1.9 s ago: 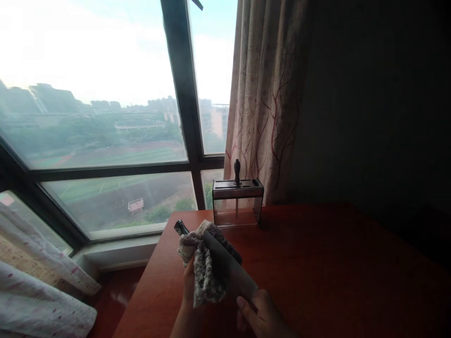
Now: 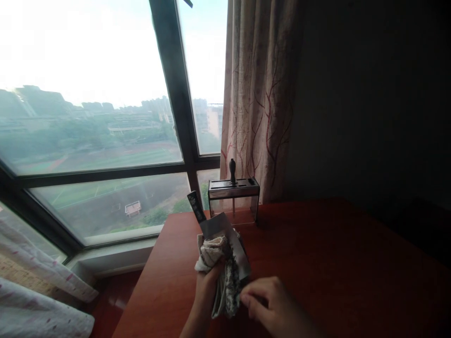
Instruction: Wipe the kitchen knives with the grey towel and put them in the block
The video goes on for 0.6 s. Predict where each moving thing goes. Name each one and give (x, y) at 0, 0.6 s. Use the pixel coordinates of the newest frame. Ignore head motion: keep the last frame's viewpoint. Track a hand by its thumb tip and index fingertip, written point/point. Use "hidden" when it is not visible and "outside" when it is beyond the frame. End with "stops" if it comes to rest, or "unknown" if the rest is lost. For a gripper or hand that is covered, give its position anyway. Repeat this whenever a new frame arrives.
grey towel: (221, 269) (233, 277)
cleaver with dark handle: (220, 232) (236, 238)
left hand: (226, 258)/(219, 245) (244, 271)/(238, 255)
right hand: (243, 293)/(243, 306) (214, 203)/(216, 188)

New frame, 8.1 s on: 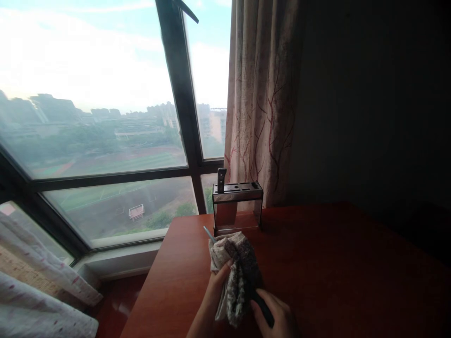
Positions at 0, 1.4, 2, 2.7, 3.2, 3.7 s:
grey towel: (234, 273) (232, 271) (229, 275) (227, 273) stops
black-handled honing steel: (247, 286) (243, 262) (238, 272) (233, 267) (232, 264) (230, 262)
left hand: (232, 260)/(231, 252) (229, 262)/(227, 251) (229, 266)/(230, 260) (227, 261)/(222, 250) stops
right hand: (254, 301)/(250, 294) (260, 275)/(257, 271) (248, 282)/(244, 290) (241, 278)/(241, 287) (244, 276)/(241, 278) (244, 270)/(240, 286)

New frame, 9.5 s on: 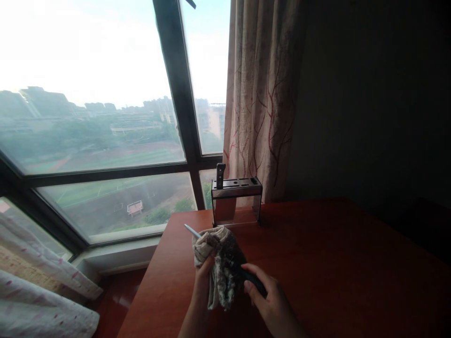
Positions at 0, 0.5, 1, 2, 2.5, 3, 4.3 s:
grey towel: (219, 263) (200, 258) (215, 261) (205, 258) (201, 257) (219, 263) (196, 256)
black-handled honing steel: (231, 264) (243, 272) (237, 265) (243, 272) (249, 275) (237, 266) (243, 270)
left hand: (216, 251)/(218, 247) (196, 251)/(196, 245) (212, 250)/(214, 249) unknown
right hand: (247, 281)/(242, 268) (270, 294)/(261, 276) (260, 285)/(252, 274) (272, 290)/(262, 277) (280, 288)/(270, 281) (260, 283)/(251, 273) (275, 292)/(266, 280)

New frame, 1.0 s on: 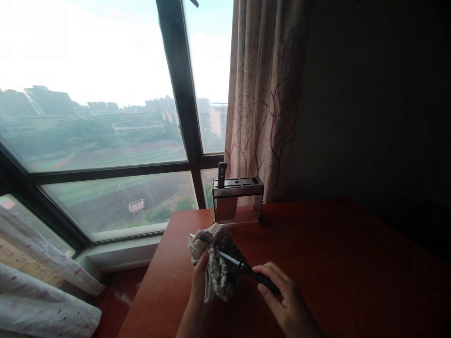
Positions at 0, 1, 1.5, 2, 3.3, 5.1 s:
grey towel: (216, 260) (206, 257) (202, 255) (220, 262) (197, 255) hidden
black-handled honing steel: (238, 265) (244, 272) (250, 274) (238, 265) (244, 270) (233, 261)
right hand: (261, 285)/(253, 273) (273, 289)/(263, 277) (281, 288)/(271, 280) (261, 283)/(251, 273) (276, 292)/(267, 280) (258, 285)/(251, 269)

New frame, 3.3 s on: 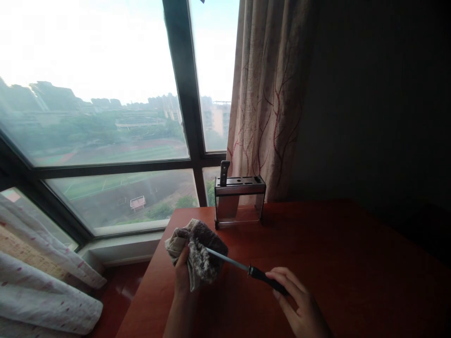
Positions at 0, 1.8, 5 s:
black-handled honing steel: (245, 268) (234, 259) (219, 262)
right hand: (276, 290)/(267, 278) (259, 283)/(252, 267) (248, 272)/(234, 292)

